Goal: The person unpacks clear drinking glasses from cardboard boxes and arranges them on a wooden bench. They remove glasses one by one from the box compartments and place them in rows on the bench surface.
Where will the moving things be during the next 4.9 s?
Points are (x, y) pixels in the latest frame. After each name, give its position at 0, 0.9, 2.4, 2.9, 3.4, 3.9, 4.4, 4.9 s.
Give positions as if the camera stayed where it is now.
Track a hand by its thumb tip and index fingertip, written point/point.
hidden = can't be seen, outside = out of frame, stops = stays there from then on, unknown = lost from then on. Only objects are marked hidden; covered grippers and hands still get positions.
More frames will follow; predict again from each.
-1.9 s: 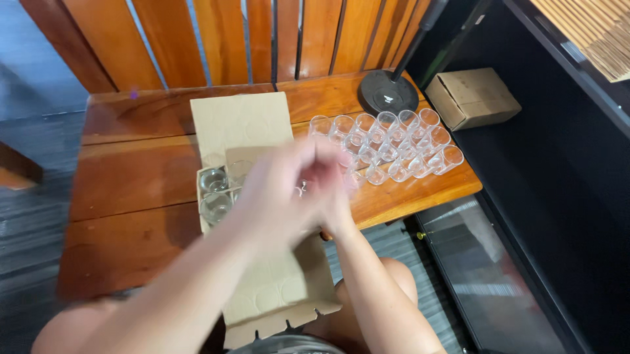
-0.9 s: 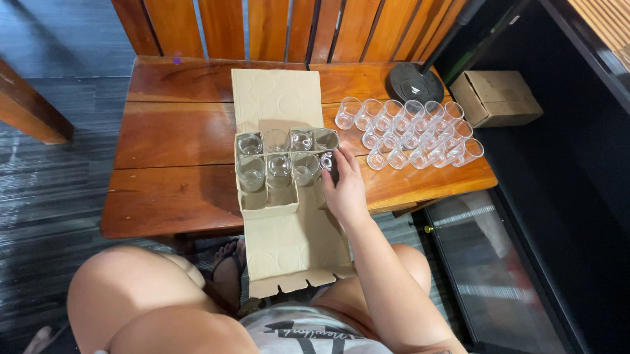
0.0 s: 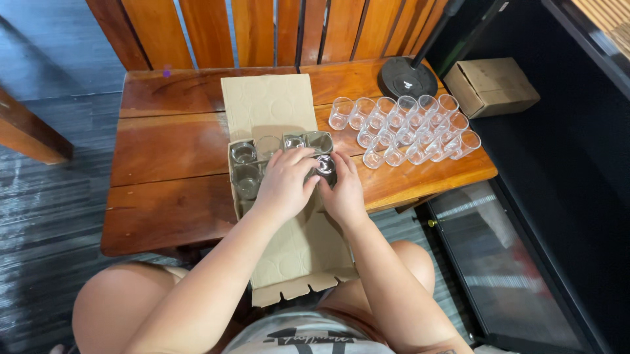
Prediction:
clear drinking glass: (324, 167) (325, 168) (326, 165) (334, 156) (348, 151) (353, 133) stops
left hand: (316, 178)/(318, 166) (320, 180)/(316, 156) (319, 172)/(317, 156) (321, 150)/(328, 140) (349, 138)/(351, 149) (358, 150)/(355, 120) (355, 144)/(346, 121) (356, 144)/(345, 122)
right hand: (320, 180)/(333, 155) (321, 182)/(333, 154) (321, 178)/(334, 156) (324, 167)/(345, 143) (341, 166)/(371, 144) (342, 166)/(367, 143) (332, 163)/(360, 143) (330, 161)/(358, 143)

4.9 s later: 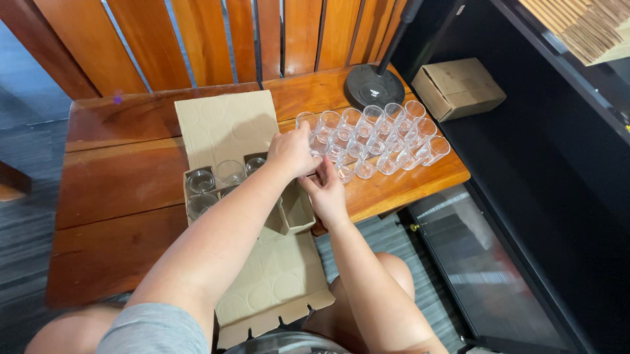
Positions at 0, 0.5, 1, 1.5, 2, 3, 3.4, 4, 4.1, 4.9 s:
left hand: (320, 159)/(307, 137) (320, 166)/(301, 142) (260, 167)/(253, 148) (249, 198)/(247, 186) (248, 196)/(248, 186) (247, 196)/(247, 187) (247, 196)/(248, 187) (247, 196)/(248, 187) (247, 196)/(248, 187) (247, 194)/(253, 185)
right hand: (296, 179)/(325, 156) (294, 178)/(325, 158) (286, 191)/(298, 163) (266, 211)/(274, 180) (265, 214)/(271, 180) (266, 214)/(270, 181) (266, 215)/(272, 182) (266, 215)/(273, 183) (266, 215)/(273, 183) (261, 216)/(276, 187)

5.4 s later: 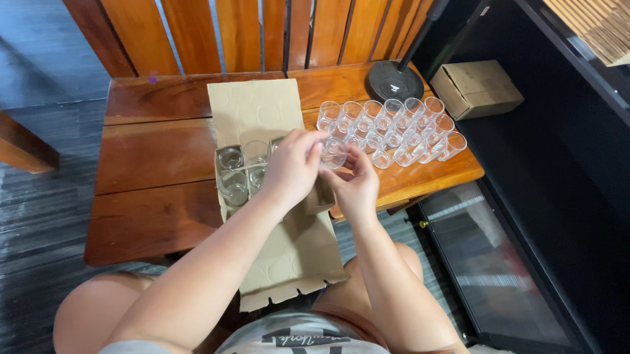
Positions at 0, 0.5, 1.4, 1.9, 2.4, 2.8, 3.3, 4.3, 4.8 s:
clear drinking glass: (333, 154) (349, 161) (345, 158) stops
left hand: (319, 146)/(328, 137) (344, 152)/(344, 147) (339, 148)/(337, 148) (340, 150)/(336, 150) (267, 145)/(262, 137) (238, 167)/(239, 163) (252, 174)/(253, 167) stops
right hand: (319, 171)/(342, 145) (340, 173)/(363, 161) (339, 167)/(357, 165) (345, 171)/(359, 169) (355, 173)/(360, 173) (314, 162)/(316, 152) (265, 193)/(264, 167) stops

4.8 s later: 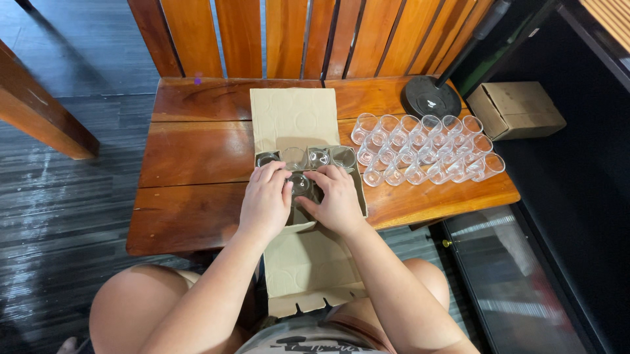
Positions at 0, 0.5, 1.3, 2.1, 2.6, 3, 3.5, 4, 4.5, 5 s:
clear drinking glass: (300, 184) (300, 184) (301, 185) (321, 179) (424, 192) (485, 199) (490, 196) (498, 192) (501, 191) (499, 188)
left hand: (290, 183)/(288, 177) (290, 183)/(288, 176) (291, 183)/(289, 176) (305, 173)/(314, 165) (420, 185)/(398, 180) (507, 202)/(475, 207) (499, 211)/(485, 191) (506, 206)/(492, 187) (510, 212)/(493, 185) (489, 257)/(480, 243)
right hand: (302, 200)/(306, 175) (301, 200)/(305, 175) (300, 204)/(307, 177) (310, 195)/(325, 168) (410, 203)/(439, 184) (468, 211)/(502, 199) (473, 202)/(502, 196) (481, 195)/(506, 189) (483, 195)/(509, 188) (499, 219)/(517, 213)

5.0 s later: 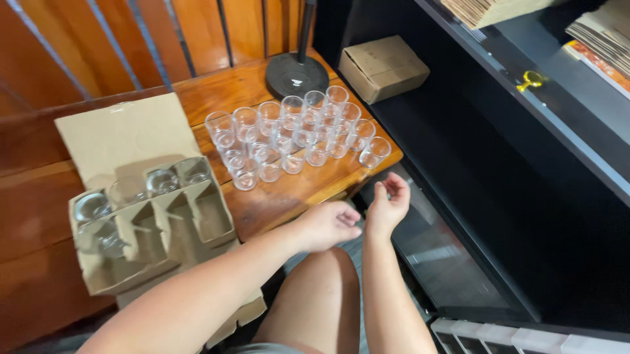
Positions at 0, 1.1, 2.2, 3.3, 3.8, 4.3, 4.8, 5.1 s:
clear drinking glass: hidden (84, 245) (92, 239) (94, 237) (94, 237) (100, 236) (92, 230) (103, 223)
left hand: (361, 233)/(357, 219) (82, 272)/(63, 237) (85, 262)/(67, 235) (87, 261)/(71, 234) (86, 263)/(69, 236) (92, 260)/(76, 234) (91, 253)/(65, 223) (102, 250)/(76, 216)
right hand: (380, 185)/(392, 175) (107, 257)/(106, 222) (111, 253)/(102, 218) (113, 253)/(108, 217) (114, 254)/(107, 218) (115, 255)/(115, 220) (108, 248)/(109, 212) (115, 242)/(119, 205)

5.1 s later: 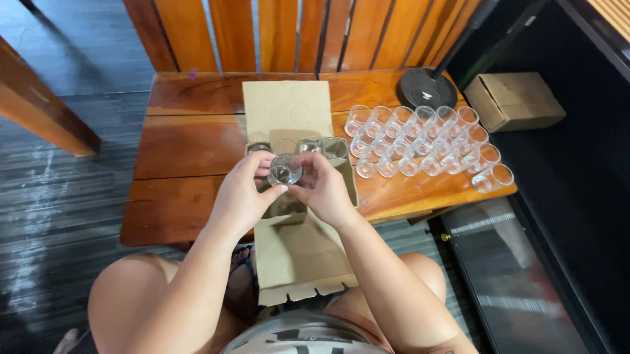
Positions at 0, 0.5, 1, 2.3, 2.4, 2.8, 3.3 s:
clear drinking glass: (285, 170) (387, 169) (453, 183) (475, 176) stops
left hand: (284, 190)/(274, 159) (384, 188)/(382, 152) (453, 197)/(448, 169) (475, 191)/(460, 172) (474, 190)/(459, 172) (457, 215)/(441, 196) (427, 241)/(427, 228)
right hand: (284, 188)/(294, 160) (374, 186)/(400, 159) (438, 191)/(470, 180) (458, 179)/(488, 179) (458, 179)/(488, 179) (474, 202)/(488, 204) (414, 242)/(410, 244)

